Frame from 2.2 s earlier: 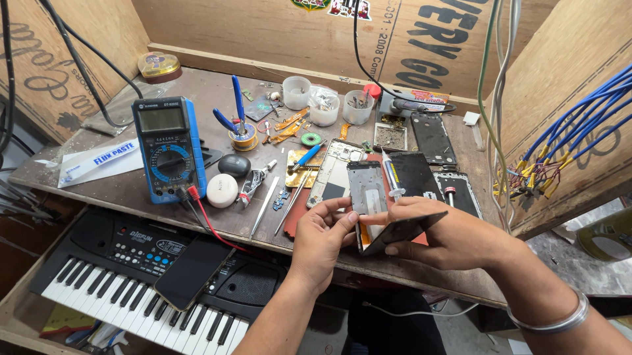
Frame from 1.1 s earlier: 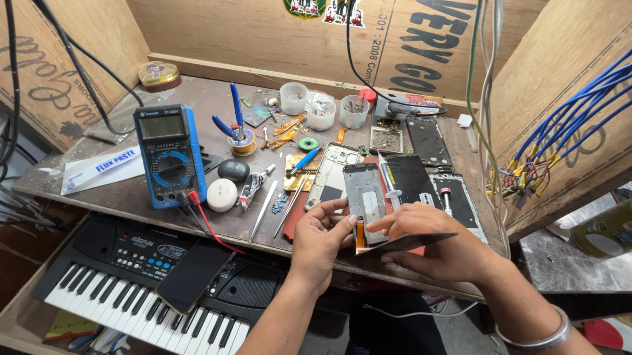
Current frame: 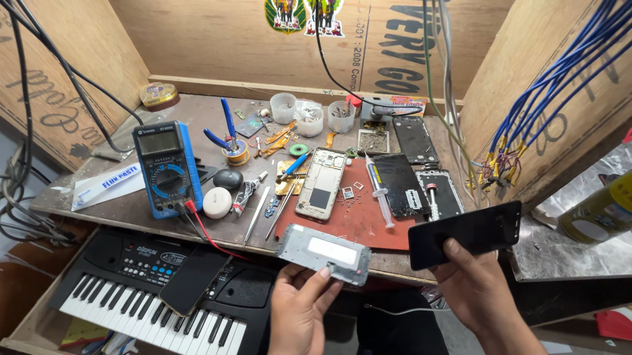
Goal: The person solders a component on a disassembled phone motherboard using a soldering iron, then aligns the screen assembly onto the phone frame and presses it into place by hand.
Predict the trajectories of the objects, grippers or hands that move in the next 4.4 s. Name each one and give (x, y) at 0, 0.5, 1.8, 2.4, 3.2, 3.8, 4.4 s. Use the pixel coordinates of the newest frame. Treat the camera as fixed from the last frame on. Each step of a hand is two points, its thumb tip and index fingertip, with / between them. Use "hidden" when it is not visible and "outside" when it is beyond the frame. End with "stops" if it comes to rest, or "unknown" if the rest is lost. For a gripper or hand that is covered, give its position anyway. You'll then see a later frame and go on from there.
black phone screen assembly: (464, 235) (468, 260) (452, 260) (435, 240) (368, 212) stops
grey phone frame with white patch: (324, 253) (344, 245) (353, 236) (347, 237) (343, 245) (340, 241) (339, 240)
left hand: (324, 271)/(308, 260) (349, 259)/(336, 256) (355, 254)/(353, 251) (346, 256)/(347, 249) (346, 268)/(346, 250) stops
right hand: (451, 241)/(445, 217) (457, 268)/(451, 233) (454, 275)/(443, 233) (414, 255)/(430, 195) (358, 248)/(367, 183) (354, 249)/(362, 183) (353, 249)/(360, 184)

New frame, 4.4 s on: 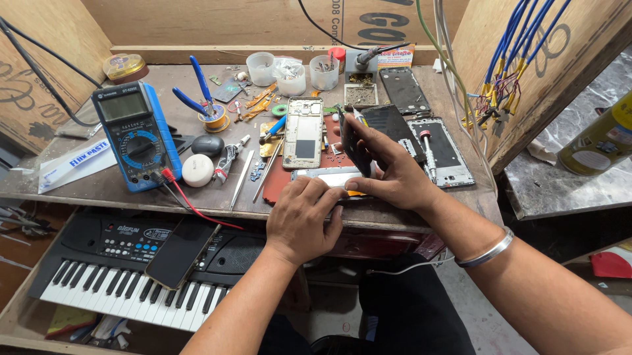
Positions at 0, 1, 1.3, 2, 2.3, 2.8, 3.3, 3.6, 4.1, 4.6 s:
left hand: (340, 210)/(339, 194) (337, 210)/(350, 187) (337, 210)/(348, 187) (337, 210)/(346, 188) (337, 206)/(340, 187) (336, 207)/(340, 186) (337, 206)/(345, 185) (337, 207)/(351, 183) (337, 210)/(347, 188) (333, 208)/(338, 185)

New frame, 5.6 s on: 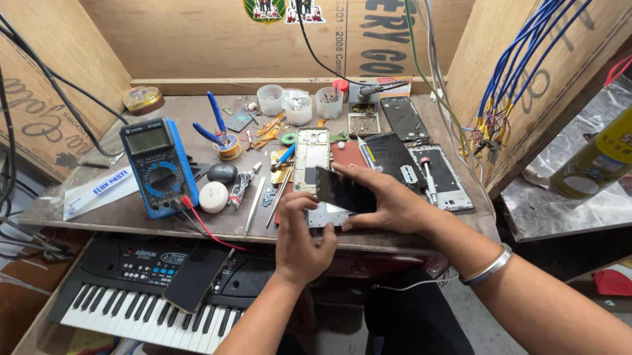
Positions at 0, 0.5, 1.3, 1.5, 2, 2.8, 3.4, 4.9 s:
black phone screen assembly: (345, 190) (330, 207) (340, 208) (339, 210) (341, 209) (353, 204) (363, 205) (372, 210)
white charging cable: (415, 284) (415, 284) (415, 284) (415, 284) (428, 280) (521, 293) (545, 241) (521, 250)
left hand: (329, 224)/(312, 205) (301, 218)/(286, 193) (306, 210)/(299, 197) (307, 213)/(299, 200) (309, 214)/(301, 200) (359, 218)/(355, 182) (378, 227)/(384, 175) (388, 233)/(400, 192)
right hand: (347, 229)/(332, 163) (339, 237)/(326, 196) (400, 247)/(406, 247) (467, 297)/(461, 307) (430, 290)/(431, 279) (550, 341)/(556, 337) (567, 249)/(576, 230) (415, 218)/(407, 208)

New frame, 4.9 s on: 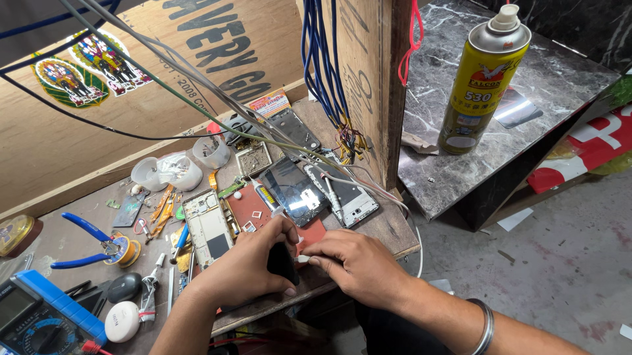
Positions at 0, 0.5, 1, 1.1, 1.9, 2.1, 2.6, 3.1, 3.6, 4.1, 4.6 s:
black phone screen assembly: (280, 262) (281, 263) (281, 262) (282, 263) (290, 265) (290, 265) (294, 264) (285, 264) (262, 269) stops
white charging cable: (421, 251) (422, 252) (421, 251) (421, 252) (418, 248) (420, 248) (424, 250) (420, 250) (352, 252) (393, 265) (399, 247)
left hand: (295, 293)/(293, 240) (294, 294)/(293, 241) (294, 293)/(294, 239) (291, 294)/(296, 238) (295, 296)/(294, 243) (294, 294)/(295, 243) (297, 290)/(305, 237) (291, 296)/(291, 230) outside (177, 312)/(173, 307) (179, 300)/(180, 261)
right hand: (315, 263)/(306, 253) (315, 264)/(308, 253) (315, 265)/(306, 254) (316, 266)/(305, 255) (317, 267)/(303, 260) (311, 267)/(304, 259) (319, 265)/(316, 255) (314, 264)/(312, 254) (345, 303)/(327, 300) (307, 274)/(302, 268) (273, 254)/(268, 217)

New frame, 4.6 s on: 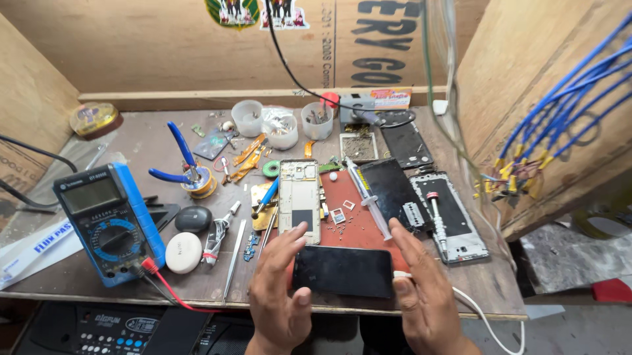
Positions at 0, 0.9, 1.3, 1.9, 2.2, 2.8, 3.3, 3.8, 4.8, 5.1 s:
left hand: (303, 286)/(298, 238) (300, 278)/(302, 231) (293, 275)/(300, 233) (286, 290)/(295, 249) (289, 300)/(298, 259) (295, 301)/(303, 264) (292, 301)/(299, 266) (285, 304)/(291, 269) (290, 299)/(300, 266) (292, 297)/(300, 265)
right hand: (400, 276)/(399, 231) (387, 266)/(380, 226) (389, 263)/(380, 227) (397, 277)/(384, 240) (402, 280)/(391, 243) (405, 286)/(393, 250) (397, 287)/(389, 250) (390, 289)/(381, 251) (394, 284)/(387, 247) (398, 284)/(388, 249)

